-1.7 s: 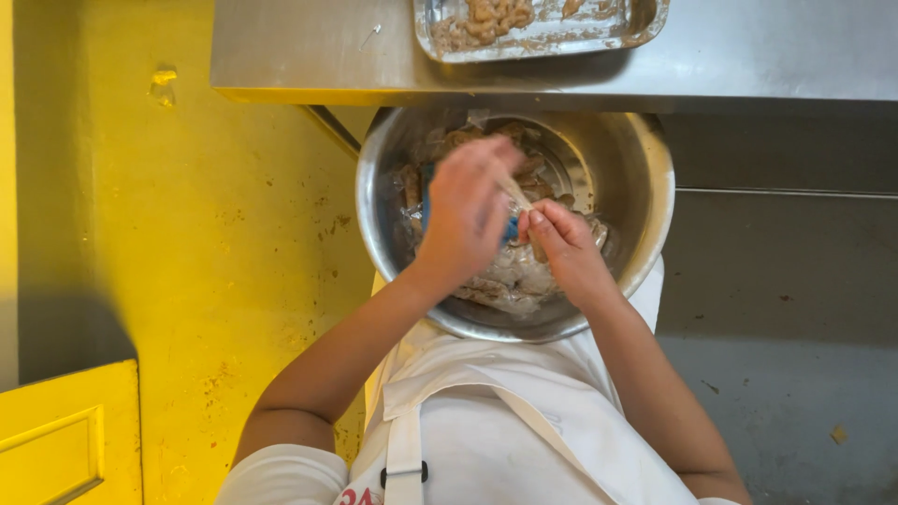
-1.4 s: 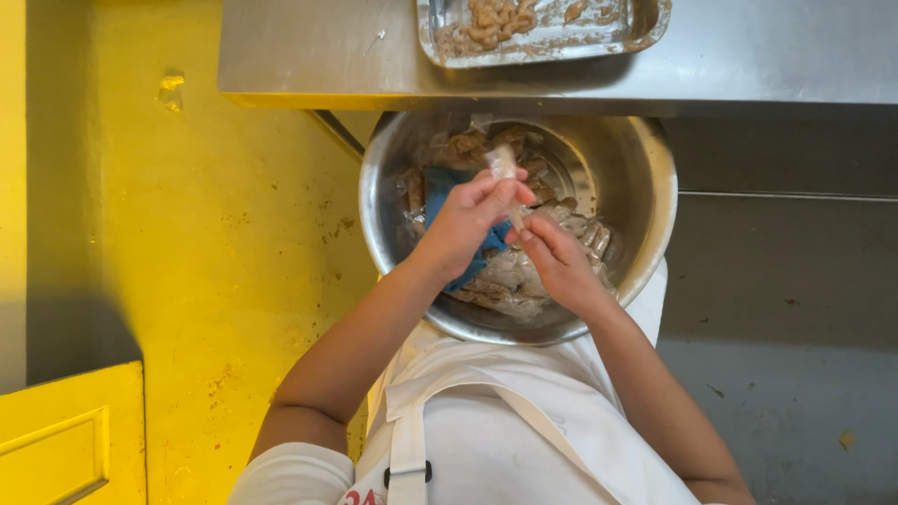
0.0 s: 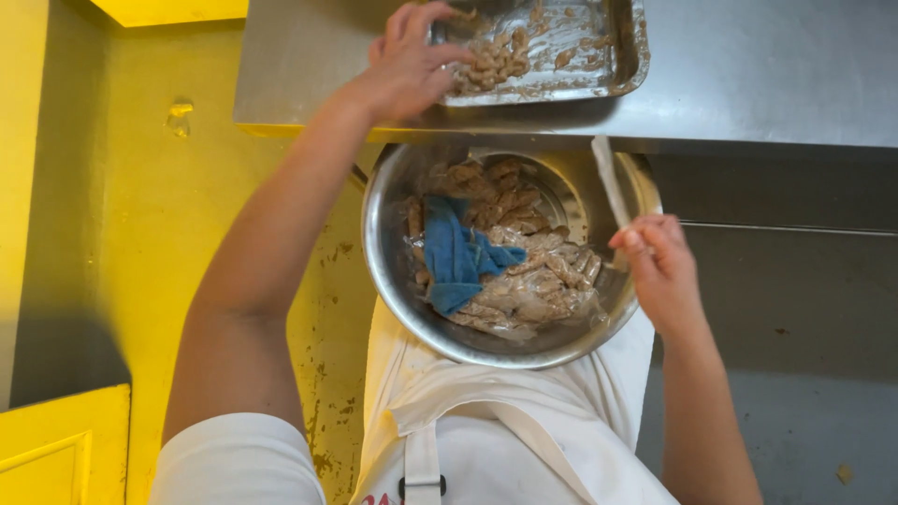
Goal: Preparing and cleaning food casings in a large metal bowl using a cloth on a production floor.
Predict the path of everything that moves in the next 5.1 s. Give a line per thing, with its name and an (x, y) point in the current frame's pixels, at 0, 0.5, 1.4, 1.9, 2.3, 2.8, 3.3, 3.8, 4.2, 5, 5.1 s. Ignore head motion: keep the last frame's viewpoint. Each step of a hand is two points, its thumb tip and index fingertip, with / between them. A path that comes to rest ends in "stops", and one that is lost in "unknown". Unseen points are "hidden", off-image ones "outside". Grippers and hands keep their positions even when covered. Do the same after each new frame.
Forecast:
blue cloth: (457, 254) (457, 254) (457, 254) (457, 254) (457, 254) (457, 254) (457, 254) (457, 254) (451, 241) (448, 232) (448, 232)
sausage in clear casing: (622, 231) (526, 231) (499, 248) (502, 281) (523, 269) (512, 259) (504, 291) (518, 268) (529, 273) (517, 226) (508, 244)
left hand: (448, 75)/(469, 70) (450, 177)/(465, 144) (495, 234)/(498, 241) (403, 118)/(395, 114) (367, 119)/(410, 90) (509, 263)/(515, 256) (499, 287)/(499, 281) (508, 263)/(511, 264) (481, 267)/(483, 259) (496, 265)/(491, 226) (493, 255)/(503, 239)
right hand: (630, 235)/(616, 241) (530, 236)/(529, 240) (503, 251)/(503, 244) (510, 273)/(508, 274) (536, 256)/(530, 256) (517, 259)/(513, 253) (506, 284)/(515, 274) (518, 266)/(511, 262) (530, 258)/(520, 258) (523, 241)/(511, 227) (532, 251)/(525, 243)

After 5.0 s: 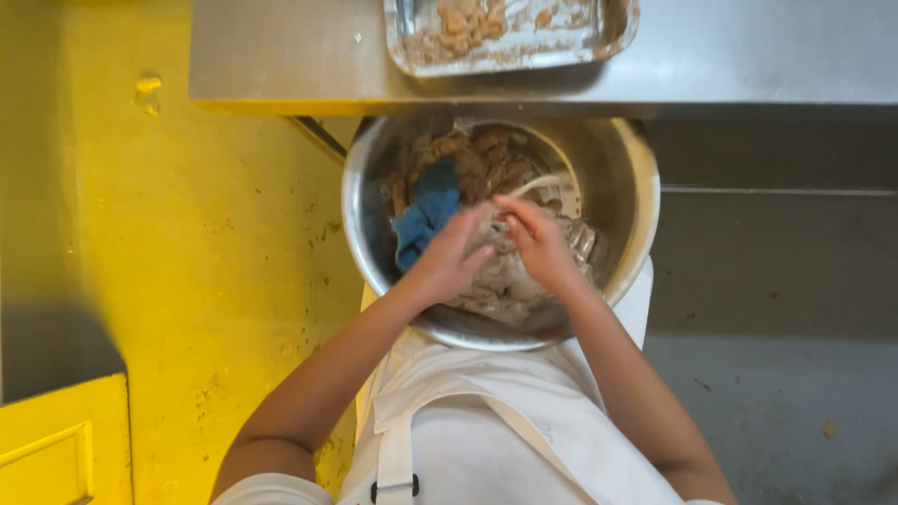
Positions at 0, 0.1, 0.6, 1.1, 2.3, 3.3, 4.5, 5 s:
sausage in clear casing: (508, 205) (499, 224) hidden hidden hidden hidden hidden hidden
sausage in clear casing: hidden hidden hidden (557, 225) (526, 213) (633, 212) (560, 211) (547, 232)
left hand: (487, 247)/(480, 206) (484, 237)/(494, 219) (501, 235)/(504, 227) (528, 246)/(537, 233) (522, 206)/(530, 233) (461, 78)/(457, 40) (543, 229)/(543, 198) (545, 236)/(546, 228)
right hand: (515, 220)/(502, 206) (525, 229)/(517, 221) (542, 248)/(543, 242) (553, 215)/(538, 231) (523, 231)/(510, 236) (639, 216)/(625, 222) (586, 199)/(578, 199) (552, 225)/(548, 224)

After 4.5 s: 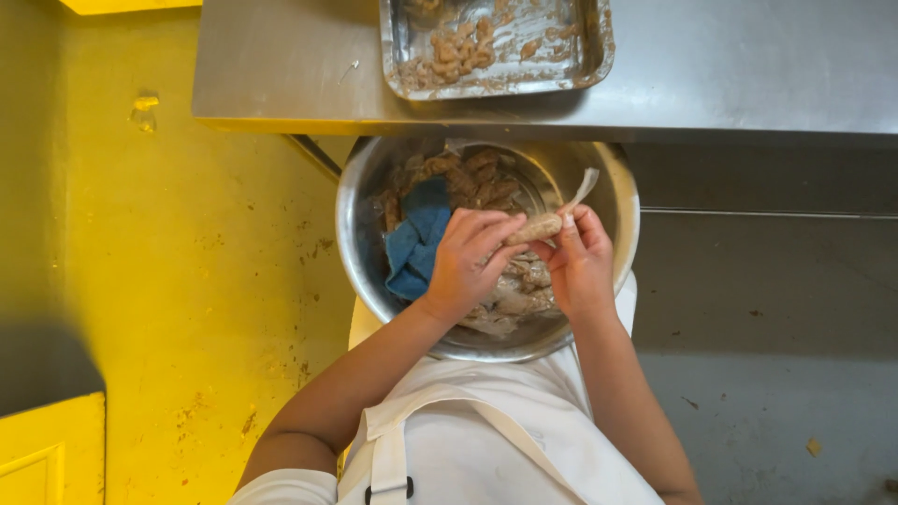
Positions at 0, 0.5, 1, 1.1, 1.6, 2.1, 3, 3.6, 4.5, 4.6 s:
blue cloth: (417, 237) (417, 237) (417, 237) (417, 237) (417, 237) (458, 267) (404, 237) stops
sausage in clear casing: (540, 227) (529, 247) (502, 293) (501, 291) (484, 302) (468, 276) hidden hidden hidden hidden
small metal pin: (351, 67) (351, 67) (351, 67) (351, 67) (351, 67) (351, 67) (351, 67) (351, 67) (351, 67) (370, 85)
left hand: (525, 243)/(523, 214) (527, 250)/(528, 242) (498, 290)/(500, 283) (492, 291)/(499, 284) (485, 275)/(485, 274) (474, 269)/(470, 258) (440, 92)/(434, 36) (513, 189)/(525, 195) (347, 107)/(332, 72) (356, 119)/(350, 92)
right hand: (566, 217)/(558, 216) (534, 241)/(530, 240) (506, 289)/(514, 275) (504, 290)/(510, 278) (493, 288)/(487, 298) (473, 278)/(469, 284) (509, 276)/(515, 274) (514, 228)/(509, 228) (502, 277)/(490, 285) (507, 267)/(496, 276)

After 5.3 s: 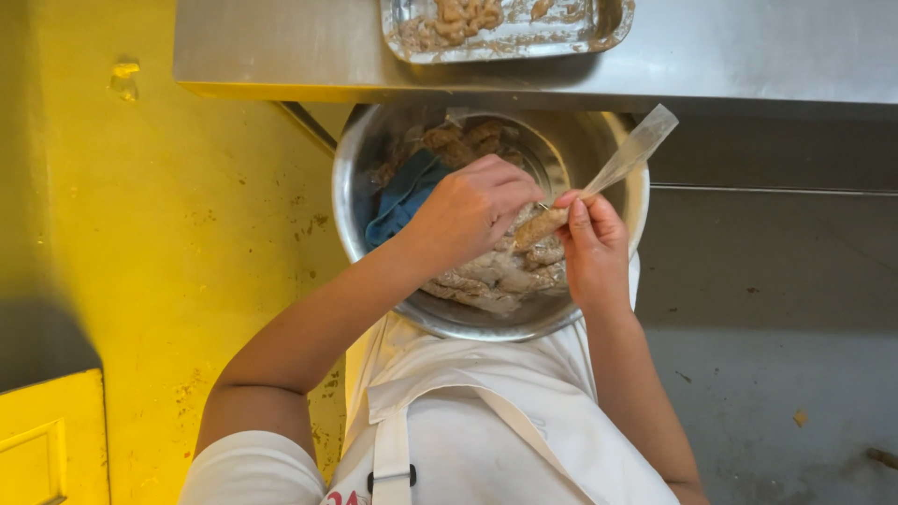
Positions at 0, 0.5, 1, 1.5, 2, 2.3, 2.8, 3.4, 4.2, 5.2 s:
blue cloth: (404, 196) (404, 196) (404, 196) (404, 196) (404, 196) (404, 196) (404, 196) (404, 196) (471, 240) (439, 232)
sausage in clear casing: (544, 223) (542, 238) (537, 220) (511, 263) (515, 241) (510, 255) (494, 272) (492, 291) (475, 285) hidden
small metal pin: (542, 206) (440, 109) (352, 25) stops
left hand: (526, 196)/(533, 204) (479, 147)/(491, 147) (487, 155)/(488, 136) (507, 216)/(510, 230) (517, 244)/(518, 235) (506, 258)/(504, 258) (494, 271)/(497, 267) (472, 232)/(475, 222) (463, 257)/(467, 270) (518, 238)/(517, 218)
right hand: (577, 201)/(562, 203) (562, 211)/(549, 220) (539, 216)/(537, 227) (521, 228)/(519, 234) (525, 239)/(521, 236) (516, 251)/(517, 239) (499, 272)/(497, 266) (493, 265)/(481, 268) (474, 284)/(470, 290) (567, 194)/(571, 189)

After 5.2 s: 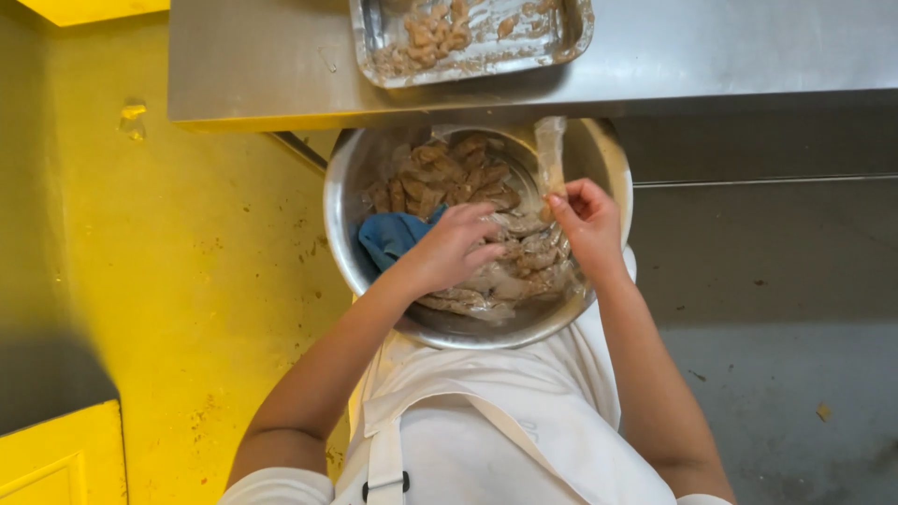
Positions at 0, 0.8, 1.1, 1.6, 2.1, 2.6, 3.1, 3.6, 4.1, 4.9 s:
sausage in clear casing: (554, 199) (498, 263) (504, 243) (525, 232) (565, 223) (504, 219) (648, 138) outside (640, 167) (602, 197)
small metal pin: (328, 59) (328, 59) (328, 59) (328, 59) (328, 59) (328, 59) (328, 59) (347, 98) hidden hidden
left hand: (500, 249)/(498, 229) (471, 152)/(485, 174) (499, 236)/(518, 214) (499, 220)/(499, 207) (356, 140)/(368, 71) (506, 233)/(516, 252) (338, 68)/(326, 33) (352, 111)/(343, 80) (575, 177)/(598, 175) (445, 30)/(455, 19)
right hand: (548, 203)/(552, 197) (511, 238)/(497, 242) (506, 237)/(494, 242) (537, 235)/(530, 247) (570, 227)/(557, 233) (531, 194)/(525, 199) (688, 142)/(697, 142) outside (706, 154)/(687, 159) (642, 189)/(637, 186)

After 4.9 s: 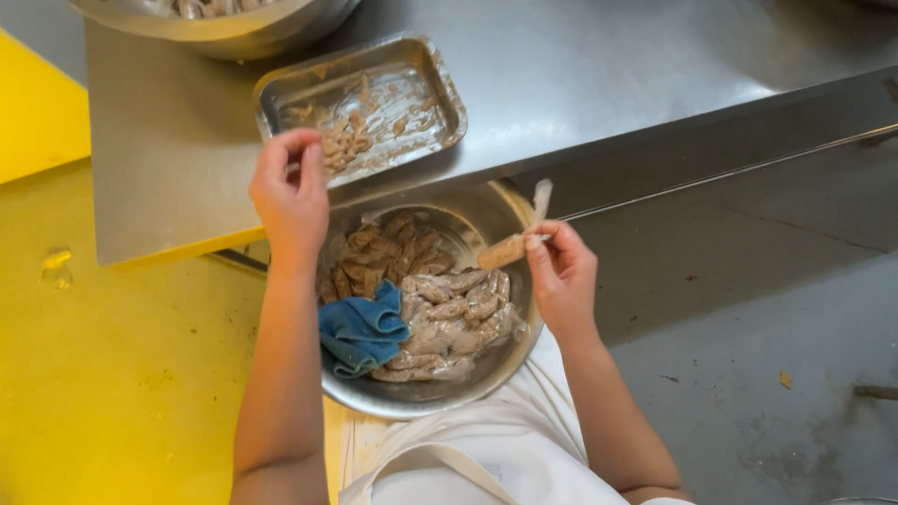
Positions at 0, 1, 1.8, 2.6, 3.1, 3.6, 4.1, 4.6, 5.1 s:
blue cloth: (362, 330) (362, 330) (362, 330) (362, 330) (362, 330) (400, 343) (383, 332) (354, 328) (354, 328)
sausage in clear casing: (502, 251) (432, 326) (452, 317) (446, 332) (441, 358) (414, 325) (403, 297) hidden hidden
left hand: (335, 153)/(341, 144) (240, 167)/(236, 163) (449, 317)/(452, 311) (444, 329)/(445, 318) (407, 316)/(408, 311) (416, 337)/(404, 318) (382, 313)/(366, 296) (362, 206)/(322, 168) (429, 308)/(431, 299)
right hand: (531, 238)/(526, 236) (436, 318)/(435, 314) (454, 313)/(452, 307) (452, 326)/(453, 317) (429, 339)/(422, 340) (422, 328)/(419, 332) (420, 307)/(413, 311) (446, 298)/(449, 291) (452, 282)/(453, 281)

